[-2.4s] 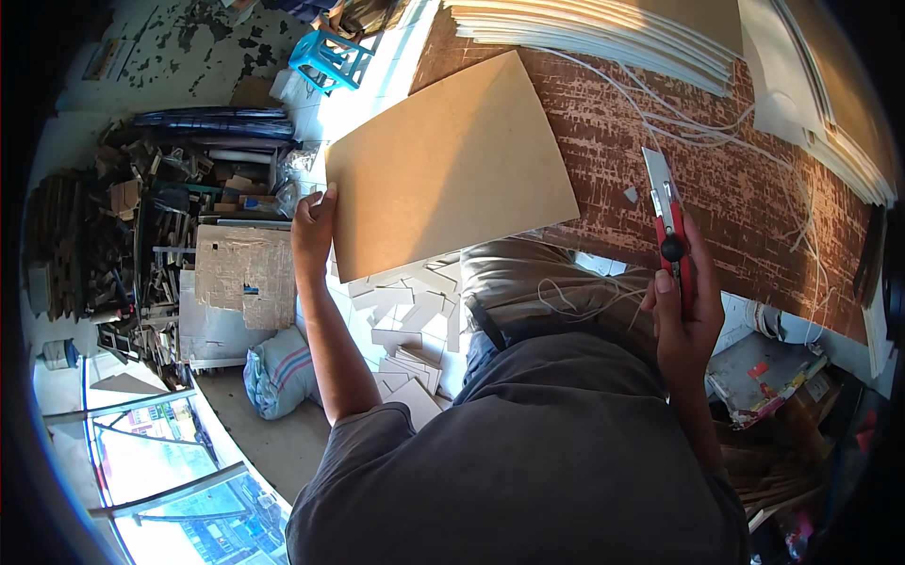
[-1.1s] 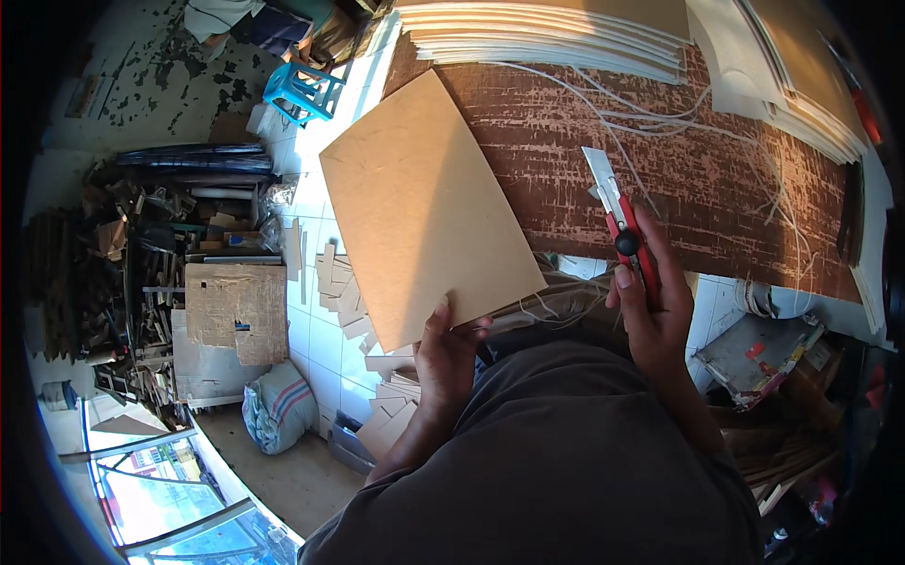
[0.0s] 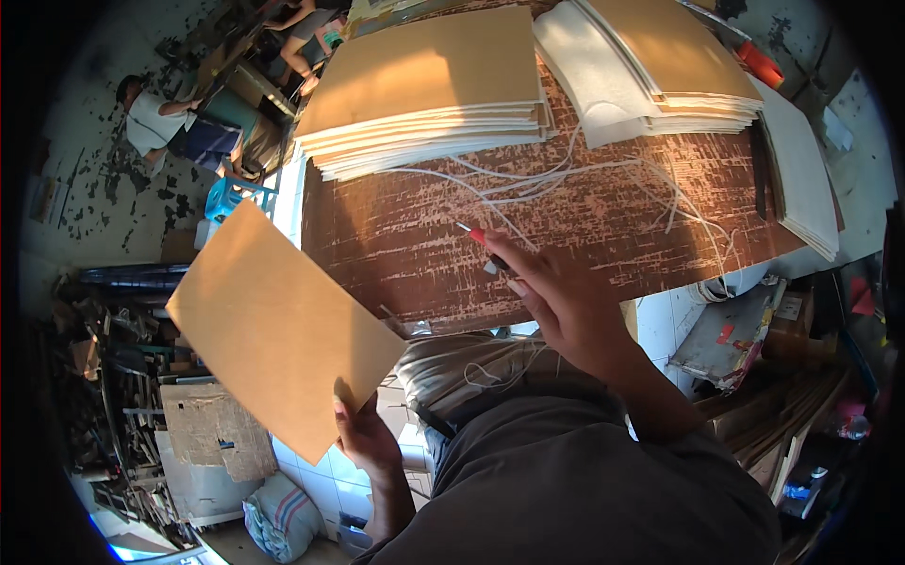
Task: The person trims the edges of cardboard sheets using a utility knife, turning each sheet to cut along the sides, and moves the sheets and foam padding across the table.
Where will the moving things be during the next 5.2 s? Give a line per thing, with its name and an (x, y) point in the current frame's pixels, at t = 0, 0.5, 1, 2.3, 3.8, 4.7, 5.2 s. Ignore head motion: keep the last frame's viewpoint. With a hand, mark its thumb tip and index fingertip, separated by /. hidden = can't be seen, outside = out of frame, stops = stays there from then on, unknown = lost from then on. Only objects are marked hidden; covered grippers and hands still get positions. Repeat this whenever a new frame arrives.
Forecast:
red utility knife: (488, 244) (480, 220) hidden (502, 230) stops
foam-backed cardboard sheet: (280, 325) (217, 242) (336, 163) (671, 48) stops
foam-backed cardboard sheet: (424, 68) (424, 68) (424, 68) (424, 68) (410, 80) (372, 208) (328, 302)
left hand: (333, 408)/(337, 379) (311, 371)/(300, 345) (399, 297)/(383, 264) (578, 362)/(607, 316) (499, 361)/(512, 333) (351, 297)/(350, 264) (337, 367)/(322, 348)
right hand: (521, 286)/(499, 232) (510, 257)/(498, 214) (514, 317)/(491, 265) (808, 260)/(805, 252) (541, 135)/(512, 90) (465, 345)/(438, 338) (518, 264)/(511, 223)

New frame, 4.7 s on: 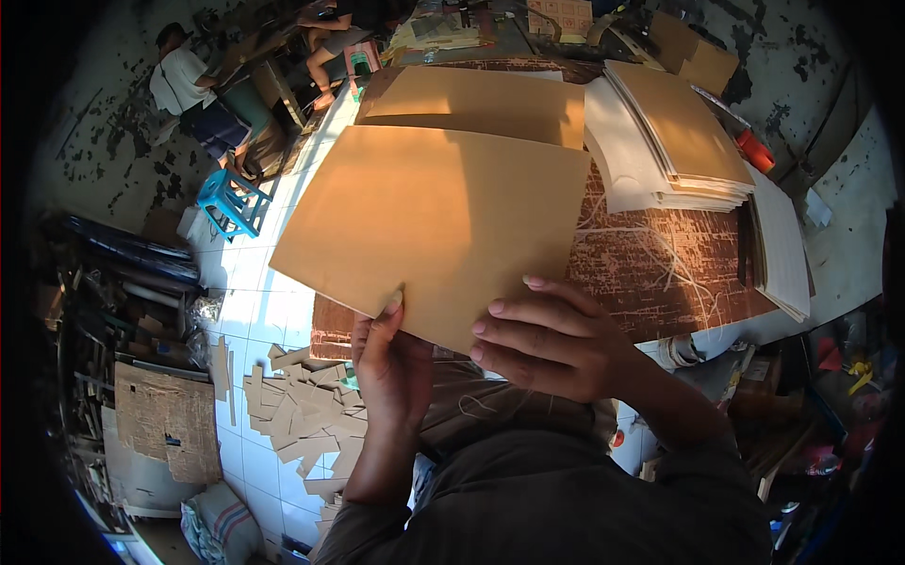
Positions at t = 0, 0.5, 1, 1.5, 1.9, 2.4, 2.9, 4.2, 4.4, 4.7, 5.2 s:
red utility knife: (528, 269) (528, 268) (520, 265) (526, 270) (507, 297) (476, 296) (472, 302) (466, 306) (469, 309) (474, 317) (484, 330)
foam-backed cardboard sheet: (436, 226) (346, 312) (354, 320) (364, 320) stops
left hand: (391, 307)/(390, 277) (341, 380)/(327, 358) (357, 384)/(351, 379) (424, 398)/(431, 401) (457, 363)/(433, 299) (461, 343)/(435, 290) stops
right hand: (503, 365)/(483, 354) (541, 303)/(543, 266) (533, 294)/(541, 258) (535, 288)/(538, 265) (518, 318)/(520, 278) (496, 324)/(489, 277) (493, 335)/(481, 287) (498, 350)/(476, 298) (501, 357)/(479, 300) (508, 368)/(485, 310) (517, 381)/(497, 320)

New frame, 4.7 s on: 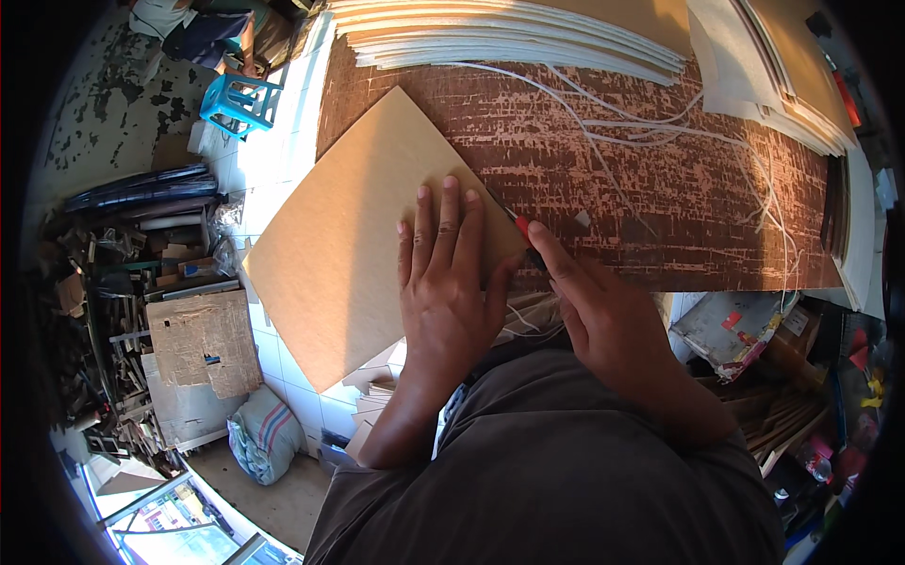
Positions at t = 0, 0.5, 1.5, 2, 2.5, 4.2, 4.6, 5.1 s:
red utility knife: (523, 226) (536, 245) (554, 275) (555, 284) (562, 289) (561, 194) (556, 194) (577, 194)
right hand: (562, 299)/(539, 225) (571, 316)/(556, 241) (584, 347)/(571, 279) (590, 352)/(574, 289) (597, 355)/(581, 294) (591, 247)/(578, 187) (595, 253)/(579, 191) (617, 246)/(610, 184)

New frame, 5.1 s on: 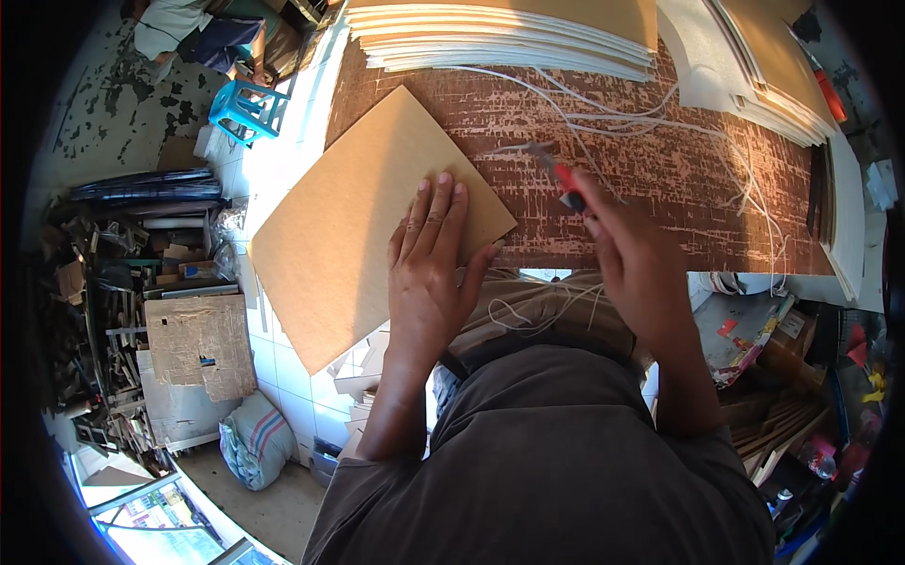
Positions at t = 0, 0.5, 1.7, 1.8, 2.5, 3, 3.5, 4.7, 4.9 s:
red utility knife: (563, 178) (649, 188) (644, 191) (647, 193) (662, 190) (654, 188) (655, 192) (504, 167) (505, 165)
foam-backed cardboard sheet: (375, 227) (382, 222) (274, 313) (280, 311) (390, 227) (387, 224) hidden hidden hidden
left hand: (488, 244)/(461, 185) (392, 233)/(358, 196) (179, 218)/(185, 240) (201, 190)/(200, 221) (481, 191)/(483, 139) (451, 161)/(407, 97) unknown
right hand: (602, 227)/(592, 167) (663, 228)/(662, 179) (657, 229)/(659, 180) (657, 231)/(661, 181) (666, 222)/(676, 176) (661, 226)/(669, 183) (658, 228)/(668, 184) (538, 219)/(525, 159) (538, 217)/(525, 156)

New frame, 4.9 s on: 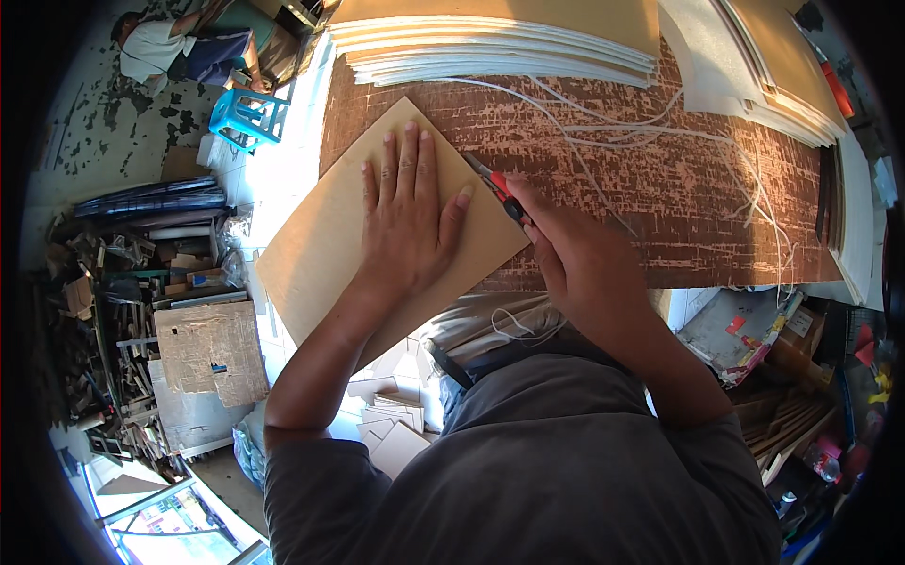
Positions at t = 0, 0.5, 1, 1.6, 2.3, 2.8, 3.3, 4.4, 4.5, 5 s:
red utility knife: (499, 186) (499, 189) (510, 204) (532, 232) (540, 246) (557, 276) (563, 283) (571, 236) (572, 235) (537, 218)
right hand: (535, 238)/(519, 176) (534, 242)/(516, 180) (547, 261)/(528, 201) (572, 302)/(551, 230) (581, 317)/(560, 247) (598, 348)/(576, 282) (596, 351)/(586, 287) (597, 275)/(588, 222) (598, 278)/(588, 222) (565, 263)/(555, 204)

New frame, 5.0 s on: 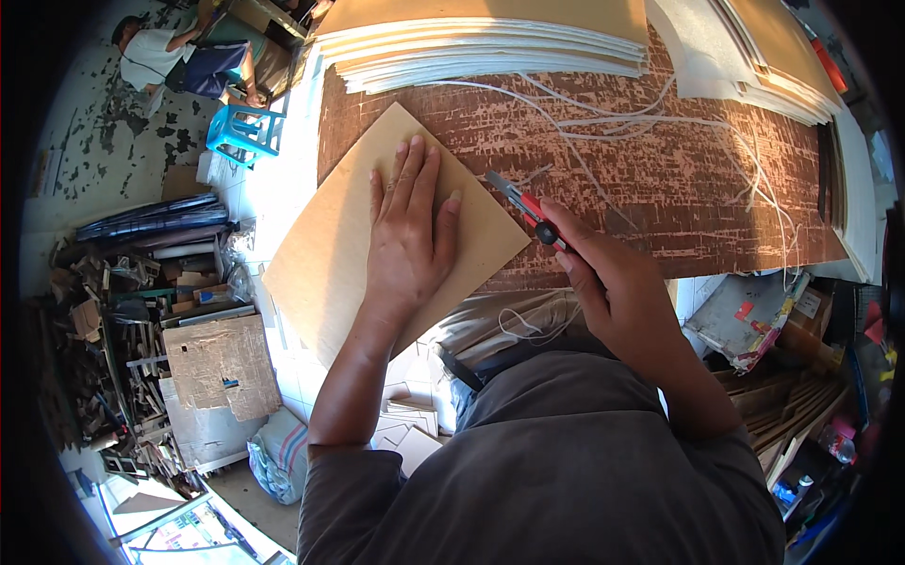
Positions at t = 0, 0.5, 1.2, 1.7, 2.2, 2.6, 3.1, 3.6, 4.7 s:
red utility knife: (536, 216) (537, 213) (566, 193) (523, 125) (481, 110) (633, 81) (717, 148) (711, 162) (714, 165)
foam-backed cardboard sheet: (387, 237) (386, 237) (384, 238) (379, 236) (372, 233) (376, 238) (393, 246) (387, 245) (289, 258)
right hand: (567, 259)/(552, 201) (571, 258)/(558, 201) (591, 243)/(588, 179) (510, 184)/(517, 168) (490, 168)/(502, 155) (593, 121)/(614, 125) (684, 171)/(692, 180) (675, 177)/(681, 167) (679, 180)/(688, 157)

